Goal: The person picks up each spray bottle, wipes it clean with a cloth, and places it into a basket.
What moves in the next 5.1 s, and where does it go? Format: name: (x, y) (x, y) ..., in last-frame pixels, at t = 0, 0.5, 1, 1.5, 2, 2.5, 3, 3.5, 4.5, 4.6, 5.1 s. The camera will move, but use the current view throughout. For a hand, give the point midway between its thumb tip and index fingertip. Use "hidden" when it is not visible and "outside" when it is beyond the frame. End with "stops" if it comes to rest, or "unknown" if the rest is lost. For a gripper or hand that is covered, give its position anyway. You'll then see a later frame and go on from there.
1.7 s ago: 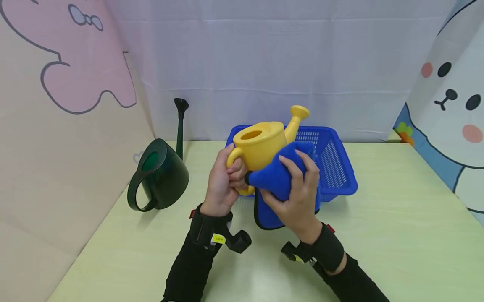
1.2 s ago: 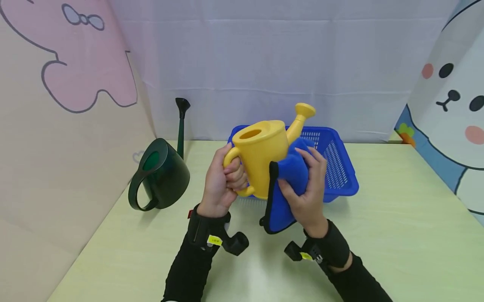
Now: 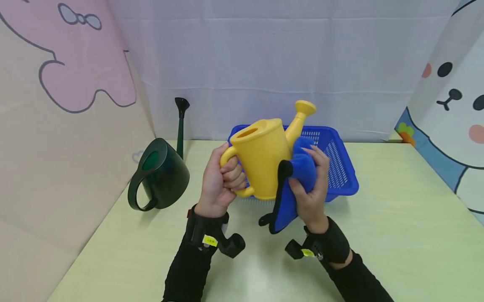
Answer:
left hand: (225, 158) (232, 158) (232, 160) (236, 159) (237, 160) (236, 161) (237, 161) stops
right hand: (298, 164) (270, 179) (293, 160) (276, 175) (286, 165) (283, 168) (280, 172) (293, 161) (293, 162) (296, 160) (272, 179)

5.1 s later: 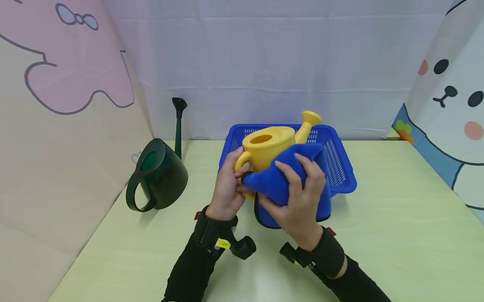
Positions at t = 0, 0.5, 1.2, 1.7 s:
right hand: (271, 176) (284, 165) (269, 178) unknown

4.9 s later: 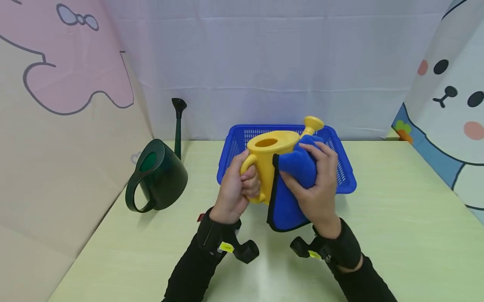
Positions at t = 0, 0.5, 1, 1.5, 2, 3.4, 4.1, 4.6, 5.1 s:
yellow watering can: (267, 160) (270, 154) (270, 155) (270, 154) (269, 155) (275, 169) (274, 154) (275, 168) hidden
left hand: (244, 165) (243, 165) (243, 166) (245, 165) (243, 166) (249, 169) (254, 171) (249, 169) unknown

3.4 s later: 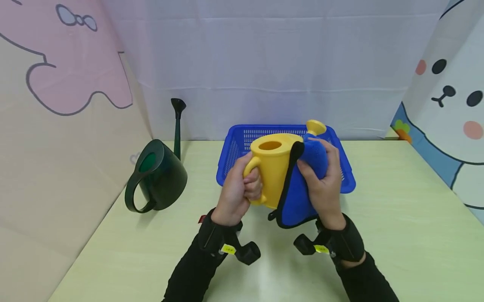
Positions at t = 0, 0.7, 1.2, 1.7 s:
yellow watering can: (274, 167) (274, 152) (274, 166) hidden
right hand: (304, 150) (292, 160) (302, 150) unknown

